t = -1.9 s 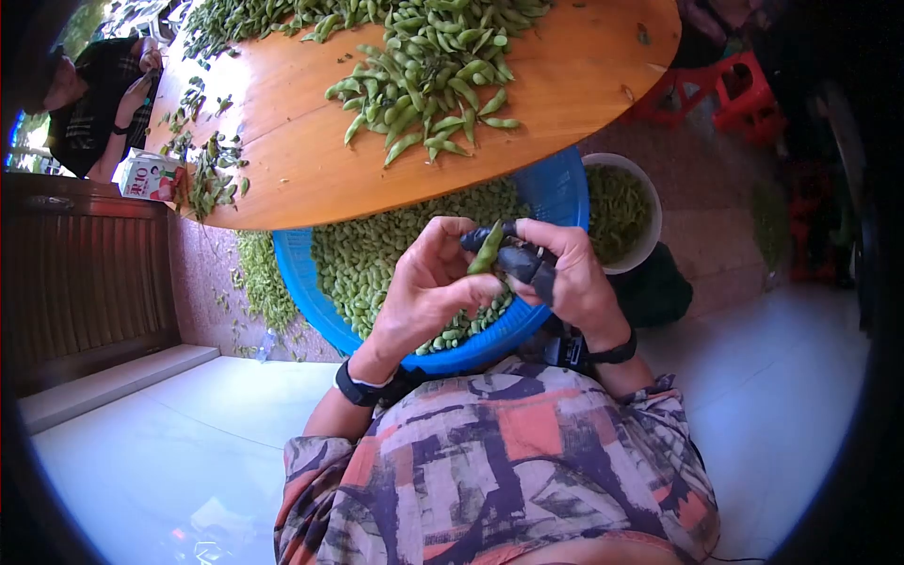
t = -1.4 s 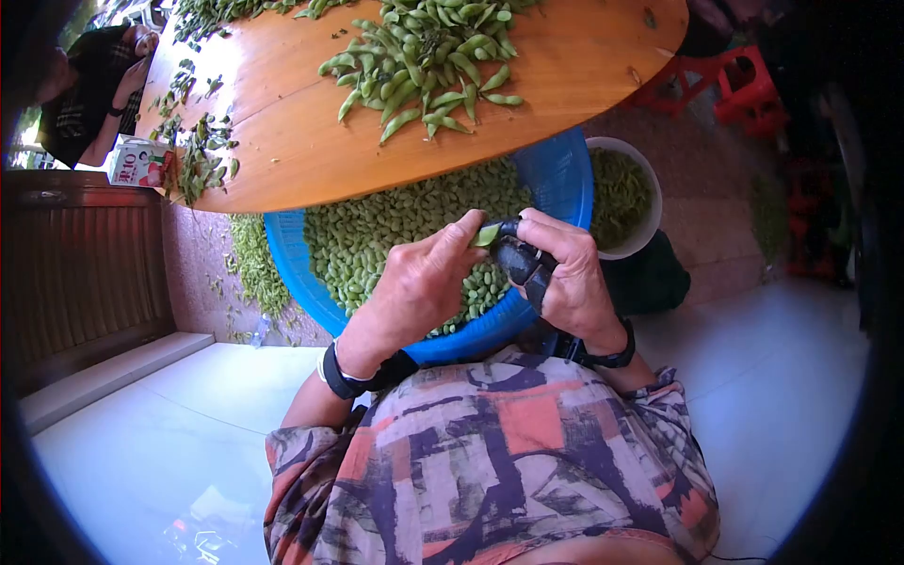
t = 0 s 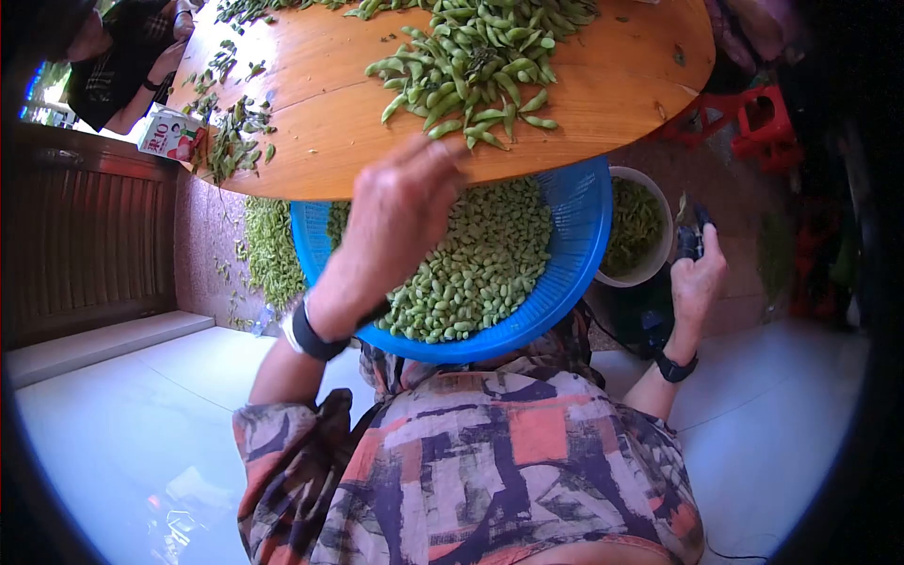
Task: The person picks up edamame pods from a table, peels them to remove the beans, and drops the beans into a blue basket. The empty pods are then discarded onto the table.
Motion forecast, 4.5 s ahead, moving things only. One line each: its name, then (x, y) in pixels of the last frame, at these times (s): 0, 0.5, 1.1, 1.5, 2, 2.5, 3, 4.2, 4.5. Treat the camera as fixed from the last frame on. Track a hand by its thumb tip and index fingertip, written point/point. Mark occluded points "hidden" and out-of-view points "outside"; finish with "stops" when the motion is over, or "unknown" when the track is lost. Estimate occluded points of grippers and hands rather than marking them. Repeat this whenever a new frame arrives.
green edamame pod: (445, 129) (494, 203) (520, 266) (521, 254) (526, 249) (514, 250) (511, 252) hidden hidden
green edamame pod: (487, 137) (487, 137) (487, 137) (487, 137) (487, 137) (487, 137) (487, 137) (539, 224) (531, 237)
left hand: (455, 181)/(459, 168) (482, 207)/(483, 197) (521, 261)/(517, 263) (534, 255)/(530, 259) (505, 242)/(526, 246) (517, 256)/(526, 244) (510, 250)/(515, 239) (531, 227)/(531, 233) (520, 238)/(521, 243)
right hand: (690, 250)/(695, 212) (581, 253)/(579, 232) (541, 274)/(528, 258) (533, 269)/(533, 244) (566, 243)/(530, 230) (544, 258)/(535, 231) (536, 265)/(528, 238) (563, 258)/(550, 251) (554, 256)/(538, 250)

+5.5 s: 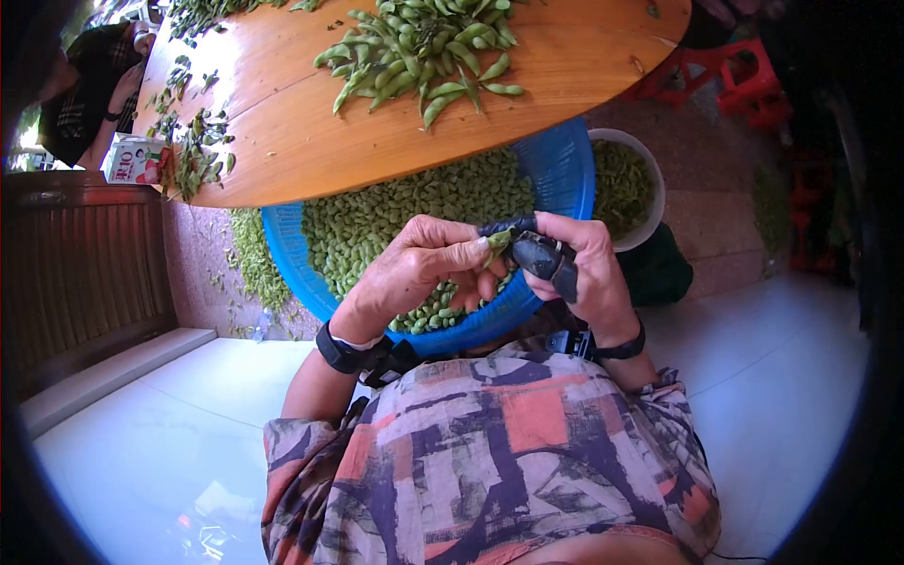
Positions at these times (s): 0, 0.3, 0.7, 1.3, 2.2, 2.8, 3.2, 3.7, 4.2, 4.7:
green edamame pod: (438, 107) (438, 107) (438, 107) (462, 143) (502, 207) (508, 235) (506, 223) (501, 223) (497, 216) (486, 215)
left hand: (490, 239)/(499, 267) (496, 230)/(501, 249) (479, 240)/(497, 242) (440, 123)/(437, 107) (484, 220)/(479, 221) (494, 242)/(498, 241) (504, 239)/(494, 227) (486, 220)/(504, 227) (489, 216)/(504, 219) (475, 211)/(500, 210)
right hand: (530, 261)/(524, 257) (517, 256)/(512, 236) (521, 247)/(513, 228) (675, 209)/(673, 181) (529, 230)/(521, 218) (541, 229)/(524, 239) (522, 241)/(514, 211) (523, 237)/(519, 220) (522, 239)/(524, 211) (529, 232)/(508, 202)

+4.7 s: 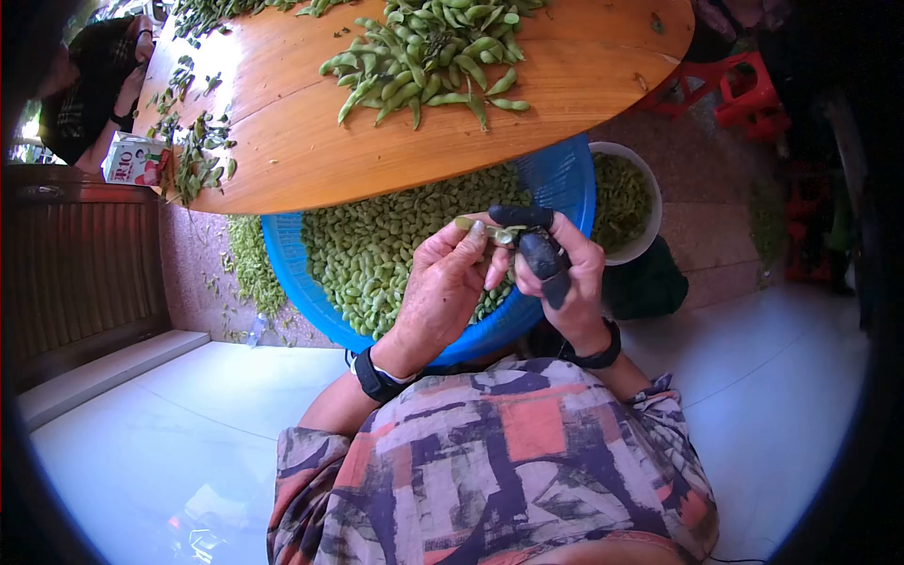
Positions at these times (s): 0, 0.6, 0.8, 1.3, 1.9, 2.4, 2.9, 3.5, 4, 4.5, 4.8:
green edamame pod: (489, 230) (480, 234) (486, 235) (608, 213) hidden hidden hidden hidden hidden hidden hidden
green edamame pod: (448, 99) (448, 99) (448, 99) (448, 99) (481, 162) (508, 221) (520, 230) (531, 250) (522, 243) (509, 238) (596, 209)
left hand: (478, 227)/(503, 226) (485, 241)/(493, 219) (477, 237)/(490, 215) (505, 285)/(507, 277) (430, 100)/(439, 79) (506, 236)/(502, 242) (513, 243)/(511, 244) (514, 259)/(511, 266) (507, 252)/(505, 273) (493, 244)/(509, 250) (506, 280)/(531, 263)
right hand: (532, 248)/(511, 218) (528, 246)/(502, 216) (527, 246)/(504, 214) (660, 230)/(624, 199) (655, 221)/(652, 199) (542, 247)/(527, 241) (551, 252)/(544, 238) (556, 253)/(545, 265) (535, 267)/(529, 255) (522, 268)/(525, 244) (635, 237)/(601, 234)

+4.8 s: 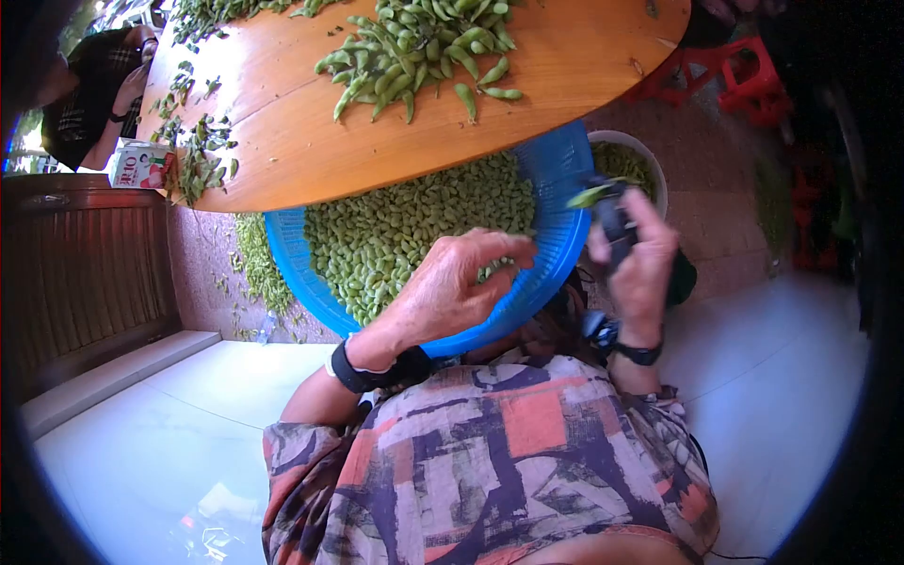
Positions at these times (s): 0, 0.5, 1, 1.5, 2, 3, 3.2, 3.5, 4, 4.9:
green edamame pod: (466, 100) (479, 149) (492, 204) (509, 232) (522, 247) (520, 240) (523, 233) (528, 230) hidden hidden
small bunch of edamame pods: (499, 85) (499, 85) (499, 85) (499, 85) (499, 85) (499, 85) (499, 85) (499, 85) (507, 88) (506, 230)
left hand: (504, 269)/(529, 251) (452, 95)/(445, 87) (482, 217)/(486, 209) (503, 236)/(503, 238) (514, 251)/(511, 258) (521, 249)/(504, 252) (527, 244)/(509, 252) (511, 239)/(505, 231) (479, 87)/(500, 75) (505, 241)/(495, 240)
right hand: (632, 222)/(599, 220) (655, 229)/(649, 208) (529, 246)/(522, 228) (537, 241)/(522, 242) (550, 243)/(535, 257) (541, 262)/(539, 238) (549, 264)/(545, 239) (546, 262)/(548, 239) (679, 227)/(680, 188) (532, 264)/(527, 239)

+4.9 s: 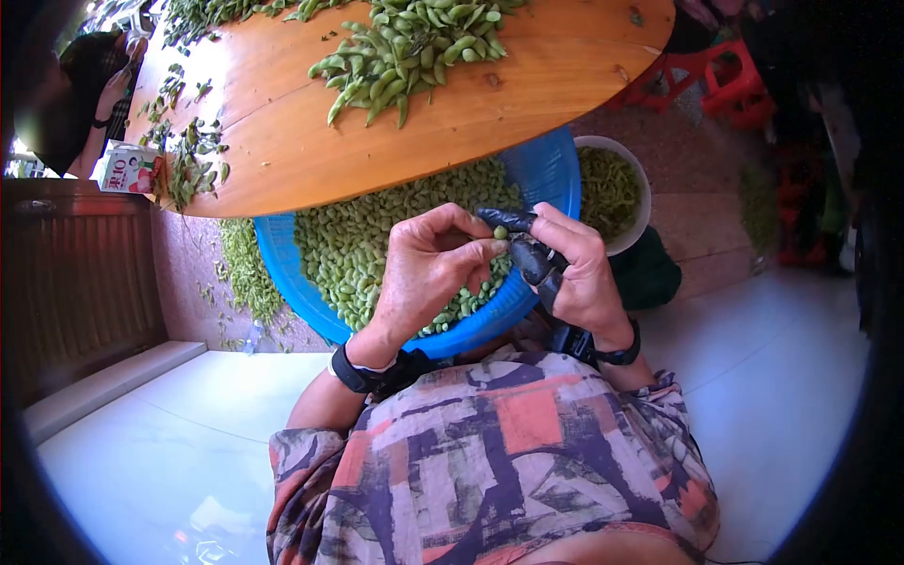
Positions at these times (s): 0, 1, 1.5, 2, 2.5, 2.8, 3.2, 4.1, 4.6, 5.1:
small bunch of edamame pods: (500, 233) (492, 196) (496, 205) (494, 227) (533, 223) (493, 221) (493, 217) (515, 248) (516, 253) (507, 228)
left hand: (499, 244)/(490, 243) (493, 202)/(498, 190) (492, 205)/(505, 193) (492, 234)/(508, 206) (518, 249)/(528, 252) (508, 230)/(514, 225) (501, 228)/(501, 228) (510, 249)/(504, 249) (518, 256)/(507, 262) (502, 233)/(499, 262)
right hand: (526, 266)/(521, 242) (516, 227)/(506, 217) (526, 217)/(523, 201) (523, 238)/(513, 215) (583, 203)/(549, 191) (563, 250)/(548, 233) (545, 256)/(537, 242) (544, 247)/(527, 249) (543, 254)/(538, 268) (527, 254)/(529, 261)

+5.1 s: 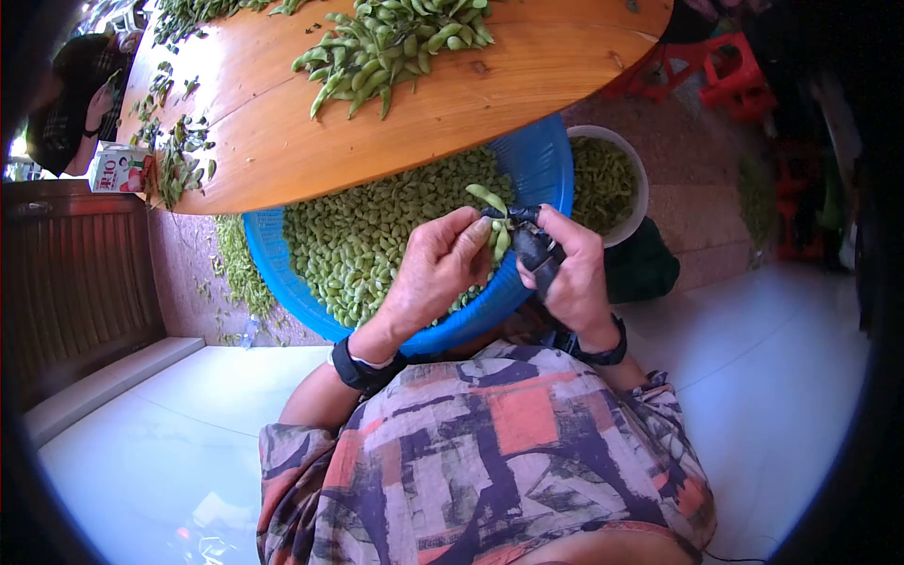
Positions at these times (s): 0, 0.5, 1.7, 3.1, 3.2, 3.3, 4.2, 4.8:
small bunch of edamame pods: (494, 220) (483, 217) (506, 230) (503, 201) (501, 204) (499, 201) (499, 212) (494, 213)
left hand: (489, 226)/(486, 255) (486, 224)/(488, 249) (490, 238)/(487, 218) (492, 239)/(490, 236) (493, 239)/(491, 235) (501, 241)/(494, 234) (492, 231)/(468, 215) (486, 231)/(483, 239)
right hand: (515, 247)/(517, 255) (514, 237)/(514, 230) (534, 237)/(533, 221) (545, 219)/(523, 229) (540, 224)/(518, 230) (528, 231)/(516, 234) (529, 237)/(516, 245) (517, 263)/(505, 247)

